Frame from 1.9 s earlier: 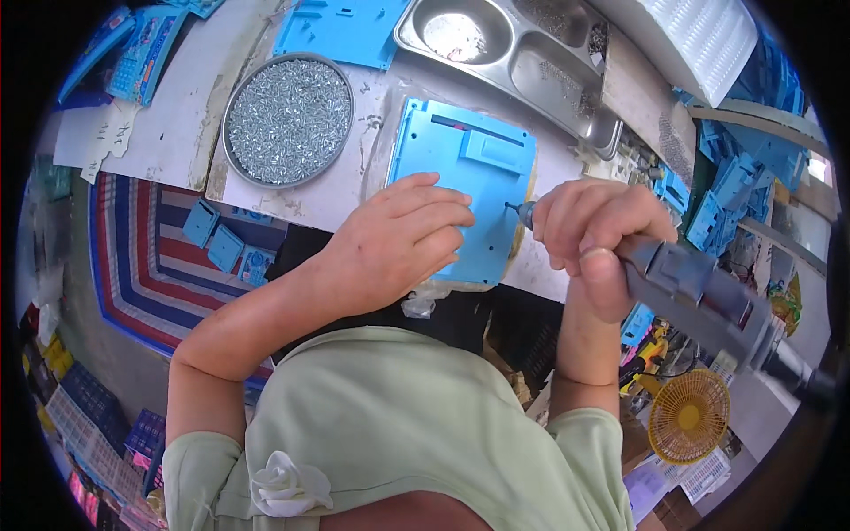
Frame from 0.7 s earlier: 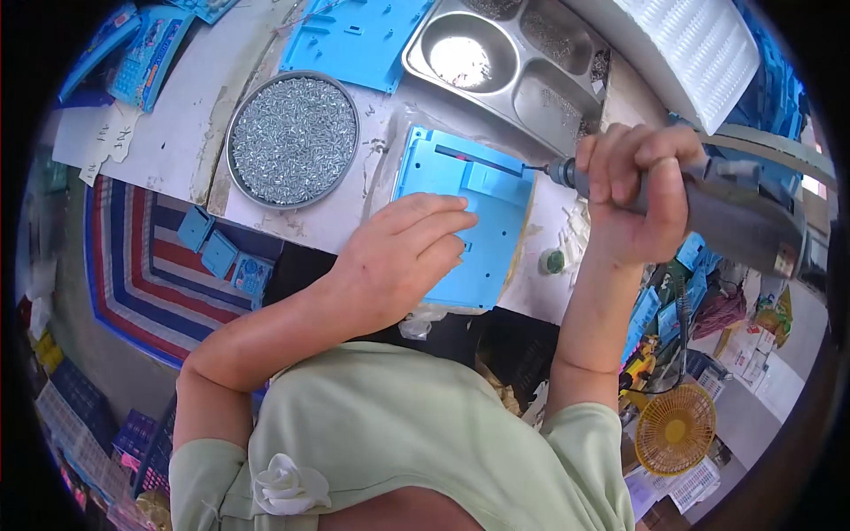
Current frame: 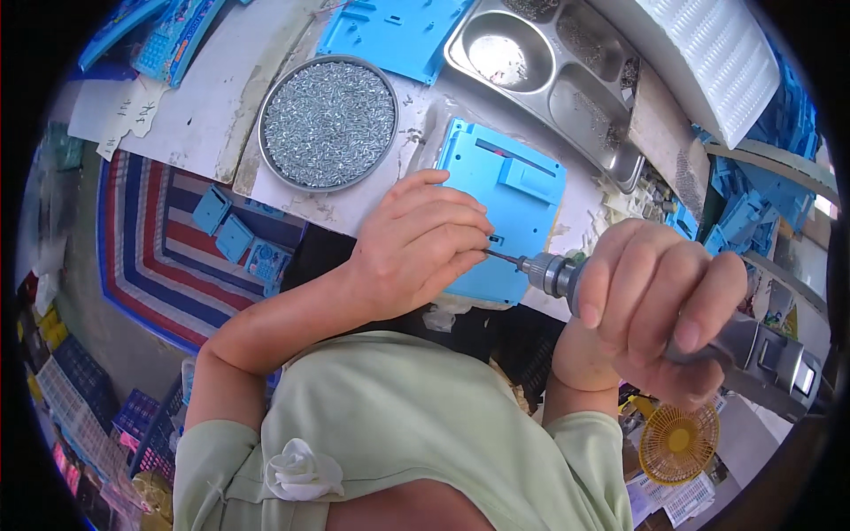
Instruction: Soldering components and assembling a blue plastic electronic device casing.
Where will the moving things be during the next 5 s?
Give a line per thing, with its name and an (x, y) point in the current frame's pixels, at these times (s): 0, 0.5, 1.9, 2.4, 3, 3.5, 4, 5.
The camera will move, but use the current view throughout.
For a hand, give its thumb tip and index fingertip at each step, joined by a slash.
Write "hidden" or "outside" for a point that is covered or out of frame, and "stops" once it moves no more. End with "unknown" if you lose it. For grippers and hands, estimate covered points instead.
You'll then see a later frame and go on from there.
grey electric screwdriver: (691, 332) (682, 309) (690, 247) (655, 280) (595, 329) (656, 353) (599, 375) (681, 265)
left hand: (470, 251)/(480, 241) (438, 236)/(444, 221) (430, 211)/(440, 199) (379, 155)/(374, 137) (353, 120)/(337, 115) (418, 261)/(422, 254) (335, 211)/(355, 145) (470, 257)/(507, 233)
right hand: (697, 410)/(687, 338) (691, 380)/(667, 295) (719, 293)/(649, 218) (608, 358)/(573, 260) (390, 316)/(441, 285) (616, 475)/(591, 389) (450, 412)/(474, 362) (658, 250)/(660, 243)

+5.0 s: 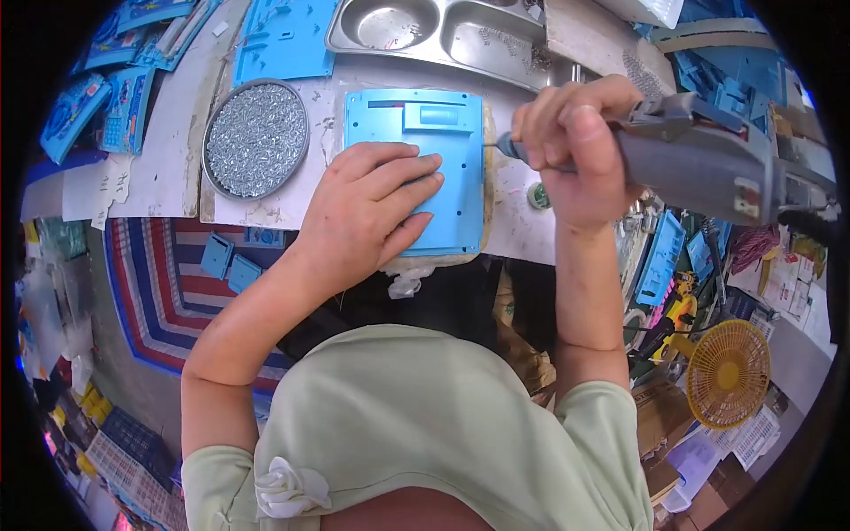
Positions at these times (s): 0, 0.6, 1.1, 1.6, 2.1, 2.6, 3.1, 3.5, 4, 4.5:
grey electric screwdriver: (651, 153) (713, 234) (687, 144) (698, 61) outside stops
closed blue plastic casing: (414, 173) (415, 170) (232, 294) stops
open blue casing with circuit board and wires: hidden hidden hidden outside (399, 144) (407, 170) (399, 171) stops
left hand: (412, 216)/(436, 179) (398, 149)/(388, 105) (191, 314)/(184, 325) outside (436, 292)/(446, 245) (368, 263)/(375, 232) (372, 270)/(372, 239) (375, 272)/(381, 238) stops
right hand: (572, 119)/(581, 115) (754, 249)/(708, 196) (701, 126)/(652, 95) (653, 72)/(720, 34) (509, 123)/(448, 127) (466, 151)/(493, 169) (439, 164)/(460, 157) (448, 162)/(463, 154) (445, 149)/(457, 141) (450, 155)/(451, 147)

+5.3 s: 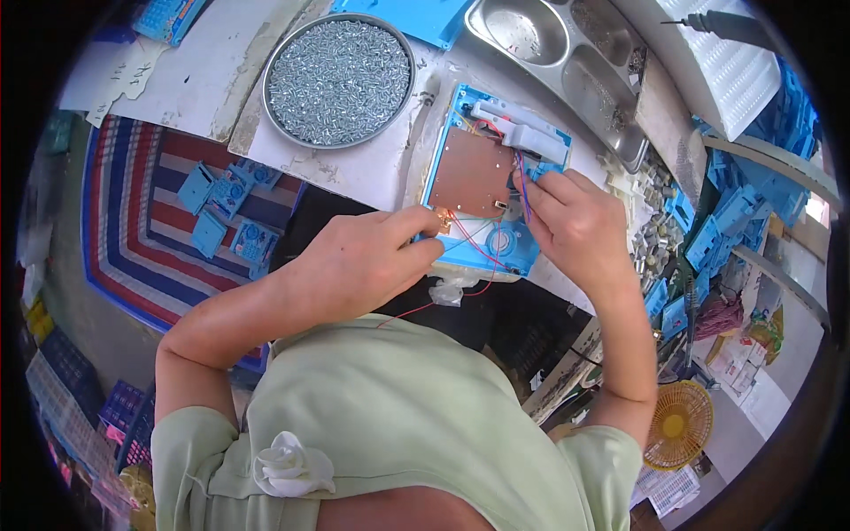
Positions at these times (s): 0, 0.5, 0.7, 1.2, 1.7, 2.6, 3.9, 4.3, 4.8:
left hand: (414, 271)/(429, 251) (458, 305)/(478, 273) (446, 283)/(455, 256) (394, 266)/(392, 252) (396, 288)/(397, 274) (384, 266)/(395, 253) (380, 254)/(395, 236) (468, 169)/(479, 150) (581, 74)/(581, 72)
right hand: (529, 203)/(524, 190) (497, 290)/(493, 247) (487, 278)/(474, 231) (440, 264)/(434, 247) (421, 259)/(431, 249) unknown

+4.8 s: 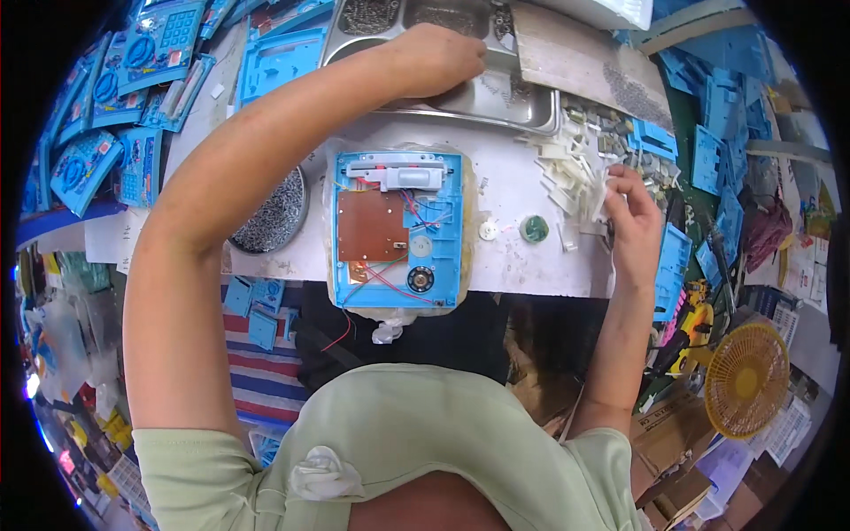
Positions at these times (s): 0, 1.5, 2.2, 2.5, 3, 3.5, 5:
white plastic latch piece: (614, 179) (422, 304) (475, 265) (433, 249) (426, 243) (436, 247) (436, 247)
small silver motor: hidden hidden hidden hidden hidden (615, 149) (660, 297)
worn cardboard sheet: (591, 64) (591, 64) (591, 64) (591, 64) (591, 64) (591, 64) (626, 224)
left hand: (462, 70)/(465, 67) (395, 295)/(397, 288) (415, 229)/(411, 221) (400, 233)/(395, 226) (395, 234)/(392, 229) (397, 237)/(390, 228) (561, 325)/(561, 306)
right hand: (604, 192)/(603, 188) (446, 314)/(439, 294) (481, 276)/(484, 252) (459, 262)/(453, 241) (445, 258)/(444, 243) (600, 145)/(615, 144) (642, 311)/(667, 266)

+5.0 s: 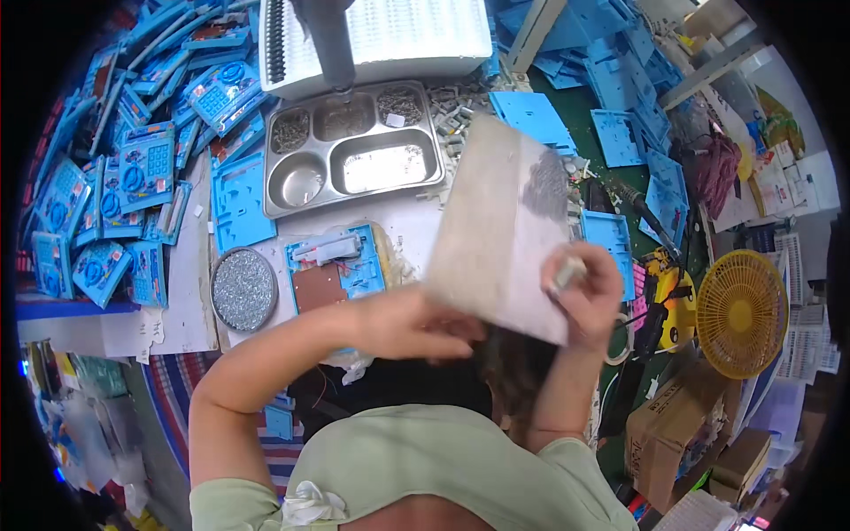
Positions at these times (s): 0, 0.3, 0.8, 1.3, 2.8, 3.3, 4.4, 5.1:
small silver motor: (568, 273) (588, 323) (650, 206) (572, 204) (463, 255) (379, 311) (378, 329) (396, 268)
worn cardboard sheet: (502, 226) (478, 300) (462, 135) stops
left hand: (473, 327)/(481, 315) (360, 211)/(391, 213) (418, 154)/(440, 160) (396, 178)/(391, 181) (354, 335)/(359, 324) (368, 339)/(357, 313) (359, 339)/(354, 331) (343, 325)/(350, 307)
right hand: (555, 293)/(565, 245) (597, 341)/(578, 308) (640, 227)/(651, 187) (565, 225)/(572, 189) (475, 262)/(456, 236) (379, 329)/(368, 293) (387, 337)/(376, 320) (395, 283)/(395, 261)

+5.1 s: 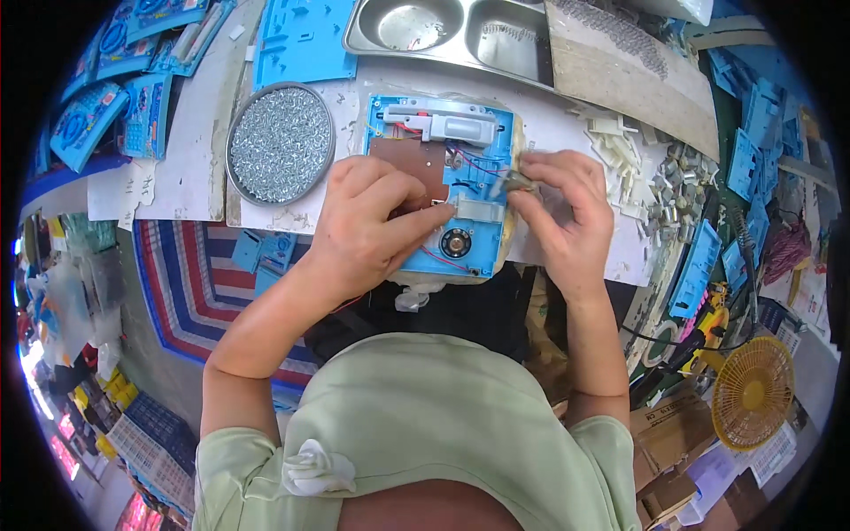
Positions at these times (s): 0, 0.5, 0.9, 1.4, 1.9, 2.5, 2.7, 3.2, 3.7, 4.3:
small silver motor: (519, 182) (490, 173) (491, 174) (486, 175) hidden hidden hidden hidden hidden hidden
left hand: (420, 230)/(446, 213) (427, 172)/(446, 161) (375, 143)/(371, 112) (382, 135)/(378, 115) (406, 156)/(397, 143) (444, 186)/(441, 168) (458, 197)/(461, 180) (445, 168)/(454, 152) (460, 173)/(467, 162) (458, 164)/(464, 155)
right hand: (509, 199)/(524, 174) (490, 184)/(497, 161) (501, 191)/(507, 157) (487, 185)/(492, 160) (482, 180)/(491, 168) (478, 181)/(484, 170) (480, 184)/(486, 174) (480, 180)/(492, 171) stops

